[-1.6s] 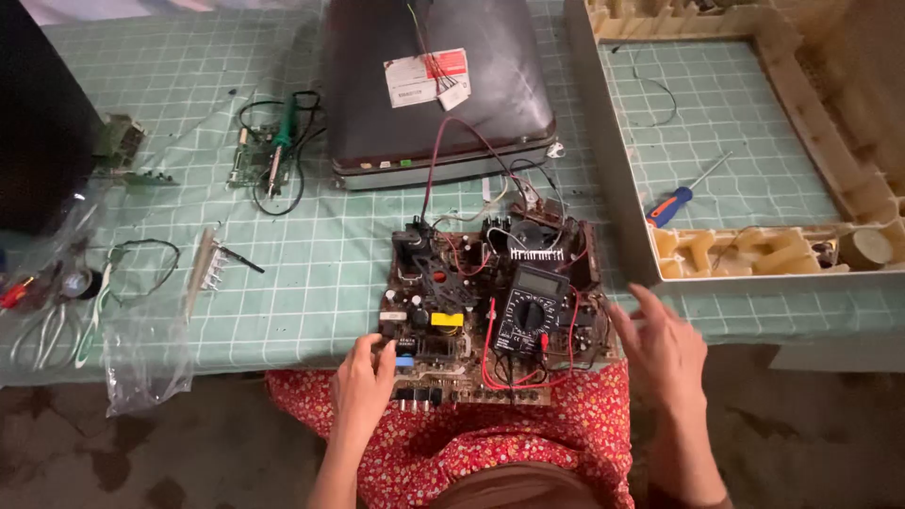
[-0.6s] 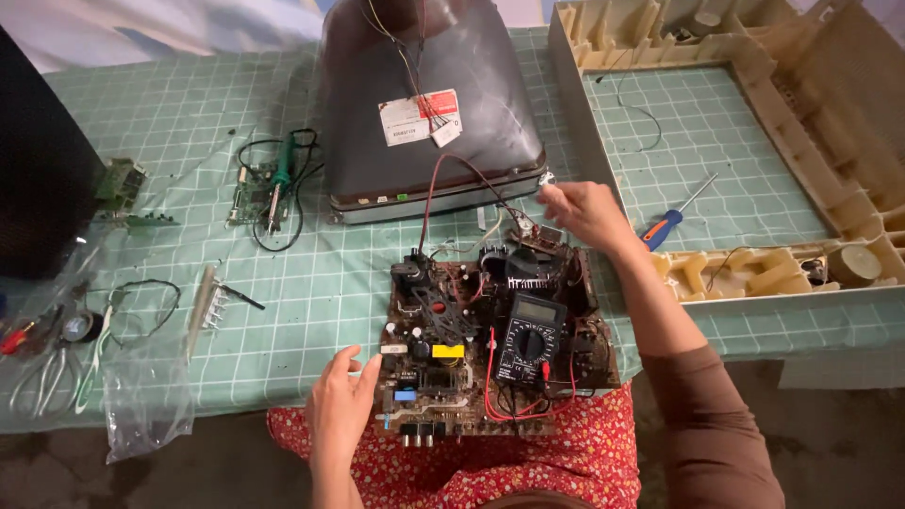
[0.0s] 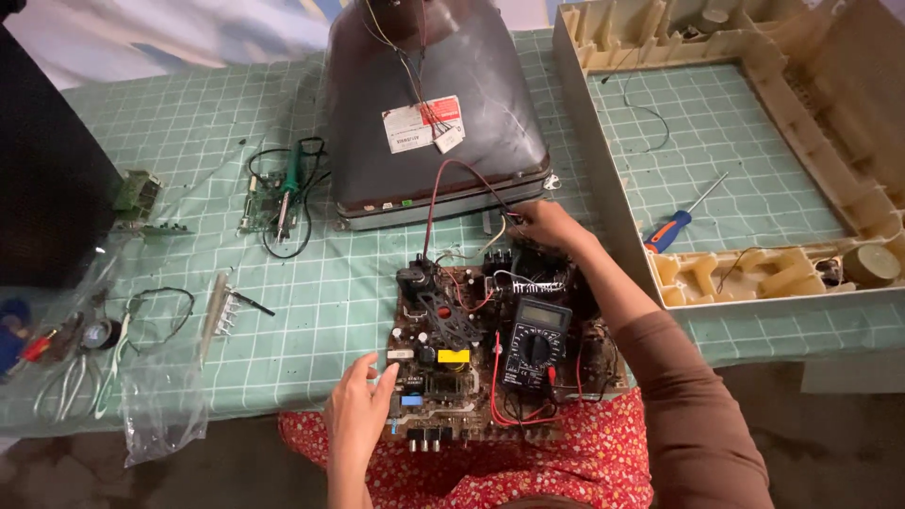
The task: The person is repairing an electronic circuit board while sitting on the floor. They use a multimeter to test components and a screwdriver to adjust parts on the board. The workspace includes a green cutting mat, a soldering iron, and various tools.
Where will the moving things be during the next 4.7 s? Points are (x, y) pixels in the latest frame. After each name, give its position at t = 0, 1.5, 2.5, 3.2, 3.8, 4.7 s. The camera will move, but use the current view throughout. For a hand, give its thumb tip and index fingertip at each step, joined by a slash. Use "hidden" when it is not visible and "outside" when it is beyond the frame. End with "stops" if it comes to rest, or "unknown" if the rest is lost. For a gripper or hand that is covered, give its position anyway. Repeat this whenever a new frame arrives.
black digital multimeter: (536, 345) (536, 345) (552, 357) (360, 323) (181, 264) (327, 310)
round rubber anode cap: hidden (449, 244) (499, 230) (518, 257) (527, 256) (518, 272)
small brown tube socket board: hidden (508, 247) (538, 228) (538, 231) (551, 243) (550, 260)
left hand: (394, 372)/(375, 358) (486, 375)/(474, 345) (570, 392)/(516, 313) (368, 320)/(332, 279) (209, 241)/(158, 204) (351, 309)/(331, 288)
right hand: (514, 234)/(512, 215) (486, 177)/(481, 192) (516, 179)/(513, 181) (520, 205)/(521, 206) (521, 212)/(525, 209) (559, 215)/(567, 190)

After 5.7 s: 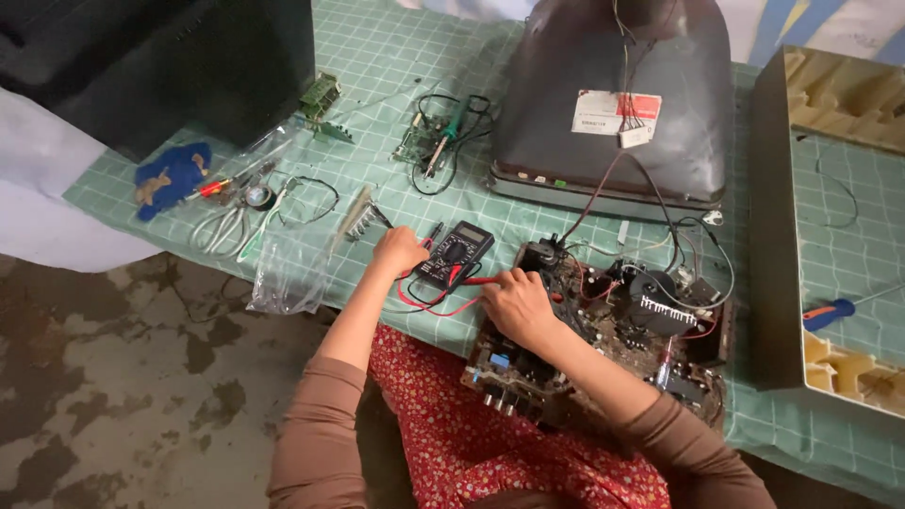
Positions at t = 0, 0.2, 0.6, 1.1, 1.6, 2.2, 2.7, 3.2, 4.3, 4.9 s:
red test probe: (481, 281) (471, 284) (458, 247) (428, 216) (446, 227) stops
black test probe: (430, 238) (419, 226) (419, 228) (422, 260) (416, 243) (424, 234) stops
bundled black cord: (555, 310) (555, 310) (555, 310) (555, 310) (555, 310) (555, 310) (555, 310) (559, 313) (326, 170) (323, 186)
left hand: (419, 254)/(412, 252) (420, 247)/(407, 247) (418, 240)/(409, 242) (424, 274)/(420, 260) (467, 286)/(416, 245) (429, 270)/(399, 262) (435, 295)/(415, 270) (521, 331)/(518, 307) (338, 201)/(275, 179) (537, 342)/(535, 313)
right hand: (487, 302)/(491, 296) (486, 290)/(495, 287) (479, 248)/(475, 245) (471, 251)/(437, 222) (579, 430)/(563, 399) (631, 423)/(626, 408) (603, 378)/(599, 370) (578, 369)/(578, 345) (633, 413)/(624, 379) (657, 299)/(651, 280)

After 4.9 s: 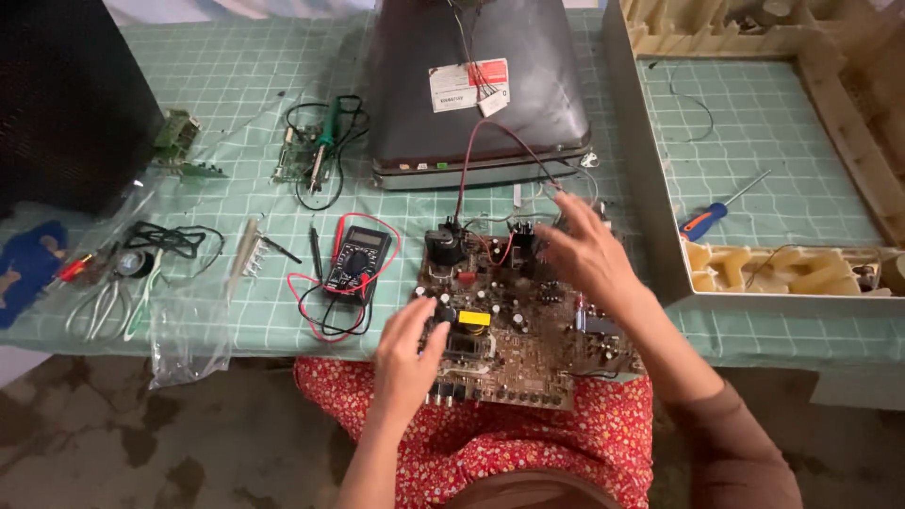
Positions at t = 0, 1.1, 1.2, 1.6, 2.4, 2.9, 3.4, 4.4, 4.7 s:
small green board with wires: hidden hidden hidden hidden hidden hidden hidden (638, 317) (627, 345)
left hand: (444, 322)/(435, 295) (458, 335)/(448, 312) (458, 334)/(448, 311) (459, 337)/(449, 313) (453, 335)/(443, 312) (454, 338)/(444, 314) (456, 340)/(447, 315) (448, 339)/(438, 312) (450, 343)/(438, 316)
right hand: (549, 246)/(537, 230) (599, 210)/(600, 200) (588, 216)/(592, 200) (510, 242)/(503, 211) (536, 218)/(537, 217) (539, 209)/(540, 210) (531, 216)/(527, 214) (642, 321)/(644, 307) (625, 338)/(634, 338)

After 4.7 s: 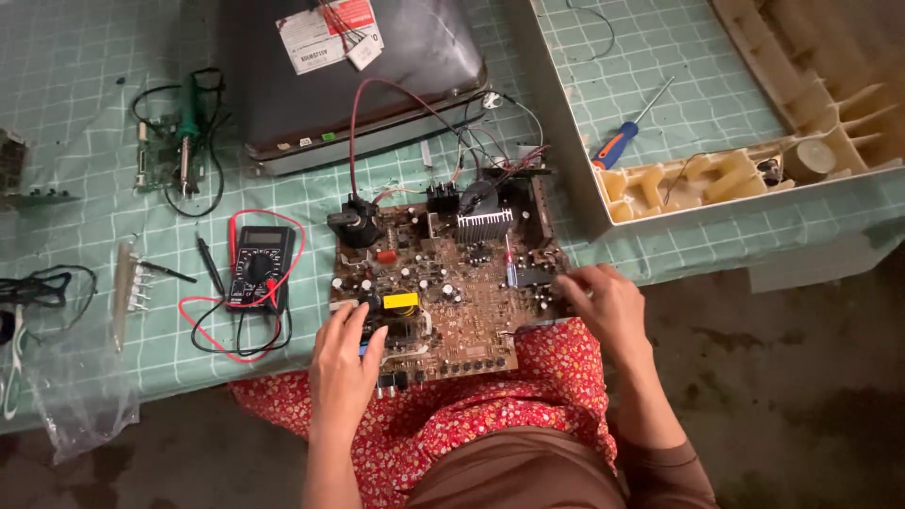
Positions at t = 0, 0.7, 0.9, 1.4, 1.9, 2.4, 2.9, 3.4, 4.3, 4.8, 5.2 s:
small green board with wires: (566, 287) (560, 302) (526, 336) (470, 369) (471, 344) (507, 356) (548, 370) (537, 375) (506, 332) (500, 323) (520, 327)
left hand: (382, 332)/(364, 307) (445, 340)/(444, 320) (478, 347)/(465, 302) (449, 380)/(462, 345) (401, 358)/(409, 349) (482, 394)/(475, 352) (498, 359)/(508, 381) (508, 354)/(505, 358) (496, 334)/(501, 330) (498, 326)/(501, 317) (515, 333)/(523, 314)
right hand: (562, 282)/(572, 278) (564, 296)/(561, 300) (534, 333)/(533, 339) (488, 380)/(487, 377) (499, 349)/(485, 334) (470, 404)/(464, 368) (524, 394)/(520, 402) (530, 393)/(515, 394) (521, 336)/(518, 339) (520, 342)/(501, 316) (529, 331)/(525, 325)

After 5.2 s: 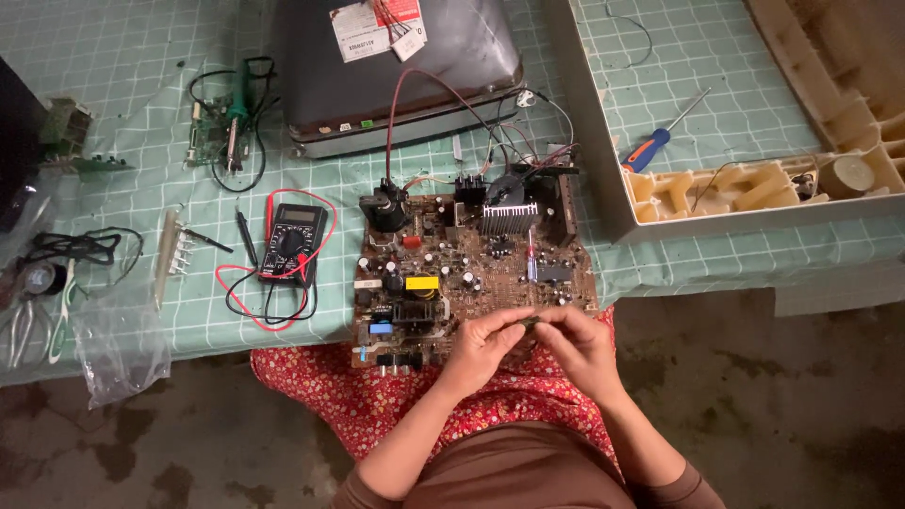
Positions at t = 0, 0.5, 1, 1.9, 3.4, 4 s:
small green board with wires: (529, 324) (556, 326) (562, 327) (574, 349) (597, 328) (542, 320)
left hand: (523, 329)/(533, 311) (530, 336)/(535, 319) (538, 333)/(547, 324) (534, 333)/(545, 324) (540, 332)/(551, 318) (533, 318)/(539, 319)
right hand: (538, 328)/(535, 322) (574, 320)/(565, 317) (579, 320)/(570, 317) (589, 349)/(584, 343) (616, 323)/(608, 321) (565, 299)/(555, 279)

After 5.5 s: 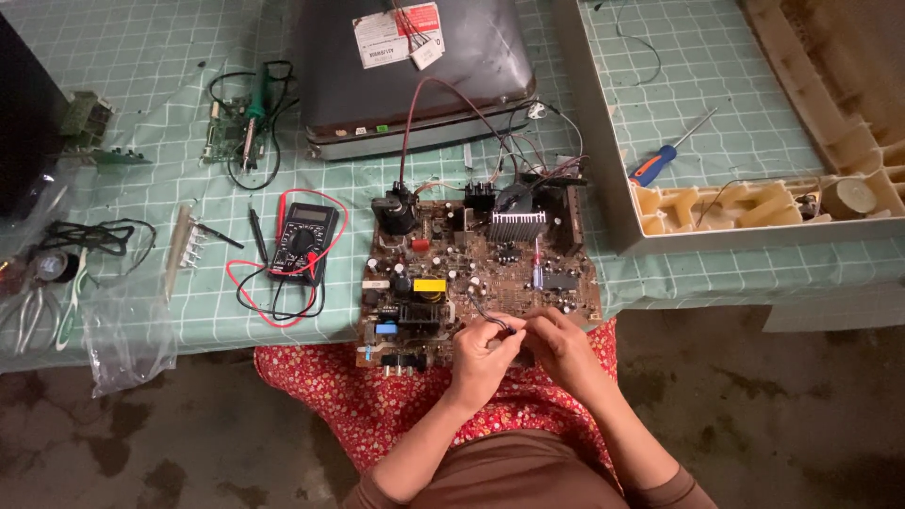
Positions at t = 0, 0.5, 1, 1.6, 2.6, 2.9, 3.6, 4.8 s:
small green board with wires: (506, 328) (507, 321) (508, 334) (491, 330) (500, 366) (508, 370) (508, 366) (506, 360)
thin clear and red screwdriver: (537, 269) (537, 269) (535, 266) (547, 266) (622, 268) (618, 272) (602, 255) hidden
left hand: (522, 335)/(526, 326) (511, 323)/(511, 315) (483, 322)/(479, 308) (490, 348)/(487, 346) (493, 378)/(491, 342) (470, 352)/(481, 341) (486, 381)/(488, 354) (481, 358)/(471, 356)
right hand: (523, 335)/(527, 336) (527, 331)/(527, 327) (531, 298)/(534, 276) (545, 293)/(545, 281) (635, 284)/(641, 270) (635, 289)/(638, 275) (619, 270)/(620, 265) (492, 265)/(481, 253)

